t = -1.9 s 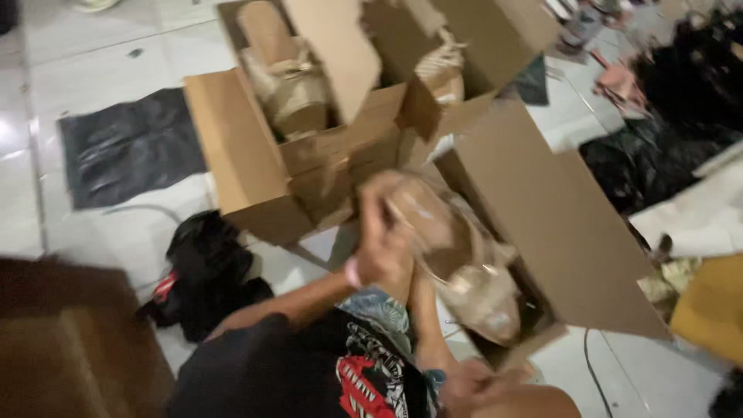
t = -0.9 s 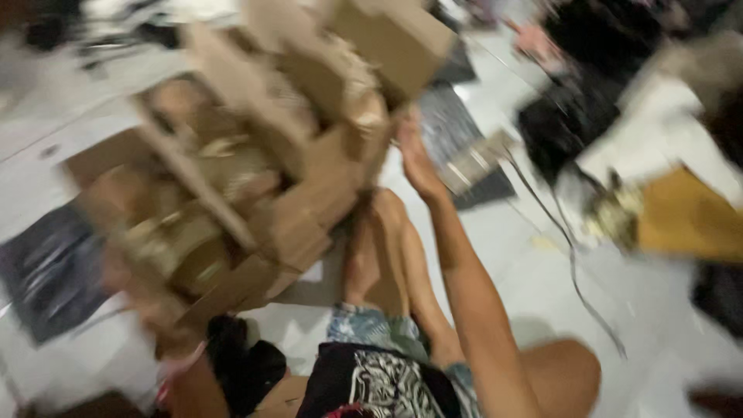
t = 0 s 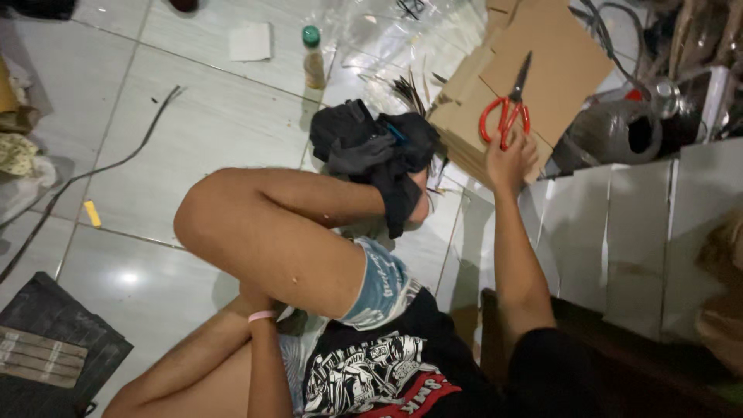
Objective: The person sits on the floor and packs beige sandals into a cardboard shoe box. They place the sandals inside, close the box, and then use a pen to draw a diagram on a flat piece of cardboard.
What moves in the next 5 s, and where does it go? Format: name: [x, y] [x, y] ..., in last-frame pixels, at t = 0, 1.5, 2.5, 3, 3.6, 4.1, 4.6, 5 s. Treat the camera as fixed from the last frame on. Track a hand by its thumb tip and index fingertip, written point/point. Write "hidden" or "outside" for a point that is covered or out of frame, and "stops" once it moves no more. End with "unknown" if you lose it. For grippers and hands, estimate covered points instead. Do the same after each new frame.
red-handled scissors: [512, 107] [455, 222] [455, 222] [455, 222] [455, 222] [455, 222] [455, 222] hidden
stack of flat cardboard box blanks: [522, 93] [522, 93] [522, 79] [640, 75] [597, 65] [599, 59] [623, 46] [416, 60]
black pen: hidden [441, 172] [625, 115] outside hidden hidden hidden hidden
left hand: [286, 268]/[270, 251] [300, 232]/[286, 226] [333, 198]/[325, 189] [330, 201]/[326, 195] [333, 204]/[330, 196] [336, 204]/[332, 197] [331, 201]/[329, 193] [330, 185]/[276, 136]
right hand: [492, 129]/[521, 122] [427, 178]/[448, 166] [433, 131]/[469, 98] [669, 75]/outside [606, 89]/[642, 118] [602, 79]/[633, 107] outside [315, 187]/[286, 124]

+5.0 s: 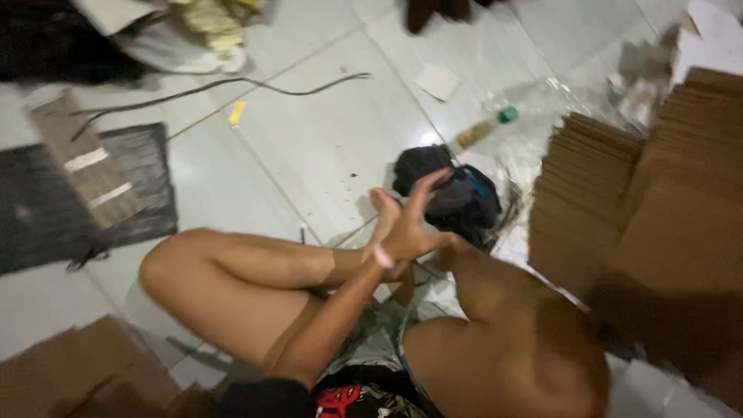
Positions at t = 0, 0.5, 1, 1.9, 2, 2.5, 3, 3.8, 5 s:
stack of flat cardboard box blanks: [644, 221] [392, 83] [298, 127] [306, 129] [312, 124] [318, 123] [338, 130] [349, 132] [359, 132]
black pen: hidden hidden [312, 195] hidden hidden hidden [325, 122] [326, 143] [314, 136]
left hand: [454, 242]/[441, 176] [243, 144]/[242, 137] [238, 152]/[179, 151] [242, 155]/[196, 152] [239, 150]/[204, 148] [215, 130]/[217, 121] [231, 134]/[230, 128] [233, 143]/[233, 130] [250, 145]/[239, 138]
right hand: [455, 238]/[476, 181] [393, 26]/outside [315, 209]/[315, 173] [387, 259]/[379, 252] [394, 260]/[386, 254] [420, 199]/[414, 194] [309, 118]/[301, 121] [289, 152]/[297, 148] [277, 137]/[287, 142]

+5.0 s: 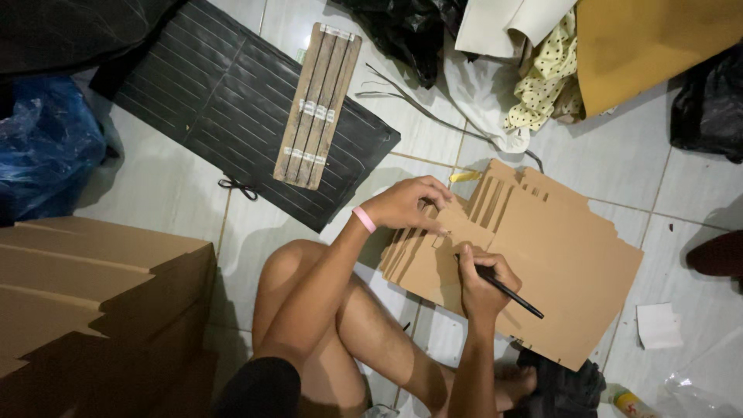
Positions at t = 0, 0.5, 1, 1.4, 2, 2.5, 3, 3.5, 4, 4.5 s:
stack of flat cardboard box blanks: [517, 261] [516, 259] [516, 260] [516, 260] [514, 260] [514, 260] [486, 255] stops
black pen: [502, 287] [501, 285] [501, 285] [500, 285] [500, 287] [500, 287] [497, 196] outside outside outside
left hand: [440, 234]/[436, 213] [441, 235]/[438, 212] [441, 234]/[439, 212] [441, 235]/[440, 212] [439, 236]/[438, 212] [440, 234]/[442, 211] [388, 136]/[366, 117] [357, 129]/[325, 118] [365, 165]/[336, 157] [364, 165]/[335, 155]
right hand: [468, 247]/[471, 260] [468, 245]/[471, 258] [467, 244]/[470, 257] [466, 245]/[470, 259] [466, 246]/[471, 261] [469, 246]/[471, 262] [503, 140]/[499, 127] outside outside outside

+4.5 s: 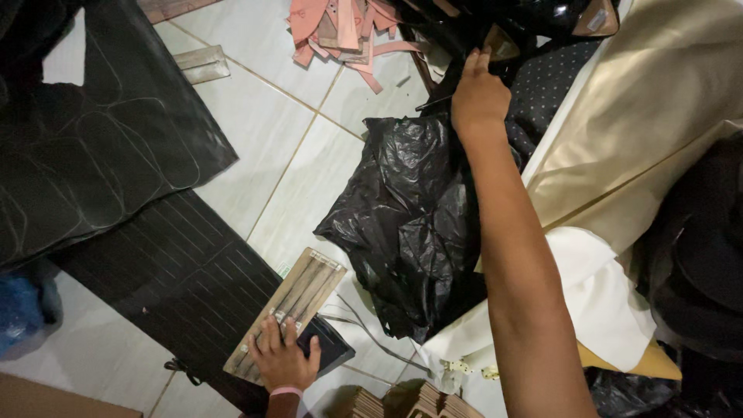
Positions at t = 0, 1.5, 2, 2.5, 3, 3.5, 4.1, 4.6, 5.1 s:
stack of flat cardboard box blanks: [412, 403] [412, 403] [412, 403] [412, 403] [412, 403] [412, 403] [412, 403] [430, 366] [423, 356]
black pen: [443, 101] [402, 58] [398, 67] [396, 77] [394, 82] [419, 228] outside stops
left hand: [314, 338]/[290, 320] [322, 340]/[299, 322] [321, 337]/[298, 320] [318, 336]/[295, 318] [319, 333]/[295, 311] [316, 318]/[289, 296] [312, 348]/[278, 317] outside/[370, 395] [373, 413]/[380, 390]
right hand: [470, 86]/[480, 47] [423, 53]/[414, 42] [420, 61]/[409, 50] [416, 72]/[402, 49] [412, 81]/[408, 35] [417, 200]/[500, 137] outside/[432, 413] outside outside

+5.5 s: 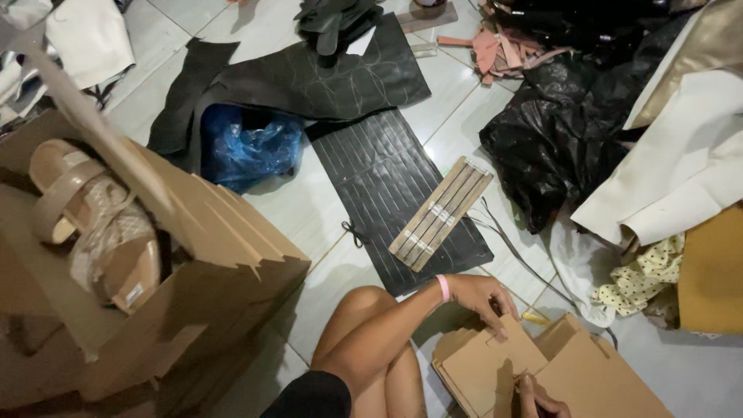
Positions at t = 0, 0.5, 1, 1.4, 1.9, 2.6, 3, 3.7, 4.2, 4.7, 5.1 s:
stack of flat cardboard box blanks: [546, 375] [544, 381] [546, 385] [563, 416] outside outside outside outside outside outside outside
black pen: [541, 409] [543, 413] [540, 411] outside outside outside outside outside outside outside outside
left hand: [502, 334]/[502, 327] [492, 344]/[486, 336] [495, 345]/[497, 339] [495, 349]/[489, 337] [494, 364]/[492, 354] [490, 366]/[492, 355] [490, 367]/[495, 357] [479, 370]/[493, 347] [481, 391]/[490, 371] stops
right hand: [521, 372]/[517, 378] [527, 375]/[530, 397] [527, 376]/[525, 399] [521, 381]/[521, 395] [519, 384]/[521, 404] [516, 380]/[517, 398] [517, 382]/[517, 399] [509, 412]/outside outside [531, 398]/[530, 417] [529, 399]/outside

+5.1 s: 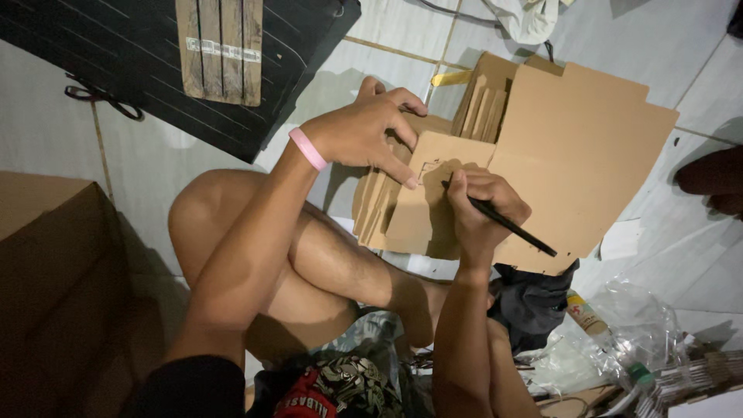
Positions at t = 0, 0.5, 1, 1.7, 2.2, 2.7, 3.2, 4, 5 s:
stack of flat cardboard box blanks: [520, 163] [519, 165] [519, 163] [519, 163] [519, 165] [520, 165] [520, 166] [527, 172] [529, 176]
black pen: [503, 221] [507, 220] [506, 219] [506, 219] [514, 219] [511, 230] [514, 228] [477, 258] [481, 235]
left hand: [409, 193]/[401, 161] [409, 192]/[402, 161] [406, 193]/[401, 161] [406, 192]/[400, 161] [404, 191]/[399, 159] [403, 191]/[398, 159] [403, 192]/[398, 158] [433, 190]/[438, 146] [390, 170]/[416, 152]
right hand: [458, 171]/[463, 192] [458, 173]/[464, 195] [461, 174]/[466, 196] [458, 176]/[465, 198] [472, 177]/[475, 200] [474, 180]/[475, 197] [476, 180]/[478, 199] [425, 222]/[432, 234] [440, 189]/[445, 208]

